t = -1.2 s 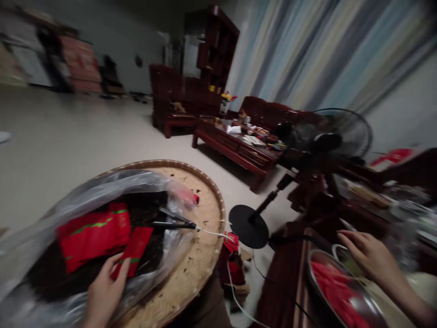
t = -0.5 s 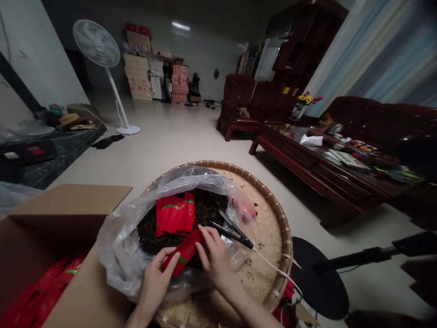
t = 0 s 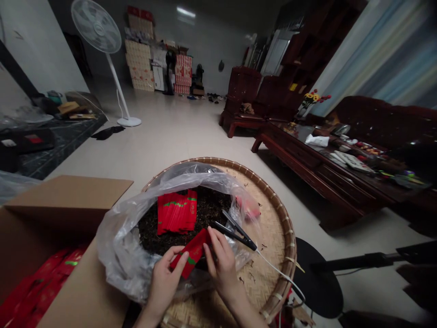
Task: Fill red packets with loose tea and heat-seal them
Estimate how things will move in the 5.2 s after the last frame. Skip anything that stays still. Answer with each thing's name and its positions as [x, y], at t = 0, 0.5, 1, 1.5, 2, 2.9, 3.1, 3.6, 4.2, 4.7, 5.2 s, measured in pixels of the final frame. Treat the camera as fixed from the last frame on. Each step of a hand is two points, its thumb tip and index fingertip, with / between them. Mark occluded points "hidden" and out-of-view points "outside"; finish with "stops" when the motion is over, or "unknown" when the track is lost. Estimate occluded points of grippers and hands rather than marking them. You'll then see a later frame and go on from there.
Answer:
red foil tea packet: [190, 253] [196, 252] [194, 257] [193, 255] [194, 258] [183, 252] [181, 251] [177, 249] [175, 248] [178, 250] [180, 251]
left hand: [189, 253]/[188, 252] [191, 255]/[191, 253] [184, 255]/[186, 255] [182, 251]/[185, 250] [174, 247]/[180, 244] [184, 251]/[185, 237] [182, 251]/[181, 237] [179, 251]/[178, 237] [177, 249]/[176, 236] [180, 251]/[179, 238] [182, 252]/[180, 239]
right hand: [209, 247]/[208, 227] [213, 244]/[213, 244] [209, 260]/[203, 259] [198, 259]/[191, 258] [208, 252]/[191, 260] [210, 241]/[197, 230] [204, 240]/[194, 234] [202, 242]/[194, 240] [207, 228]/[205, 224] [210, 226]/[209, 227] [214, 228]/[211, 226]

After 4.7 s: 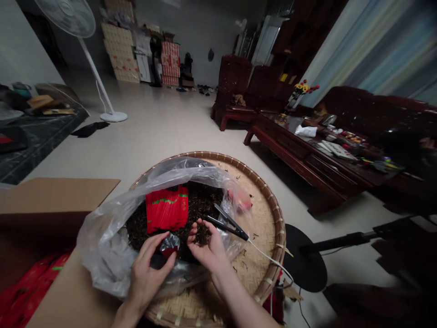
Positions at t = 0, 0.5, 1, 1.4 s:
red foil tea packet: [168, 247] [170, 248] [177, 253] [175, 252]
left hand: [170, 248]/[169, 235] [172, 249]/[170, 236] [179, 255]/[178, 240] [176, 254]/[180, 240]
right hand: [201, 221]/[200, 221] [206, 222]/[203, 220] [215, 221]/[204, 225] [209, 226]/[204, 226]

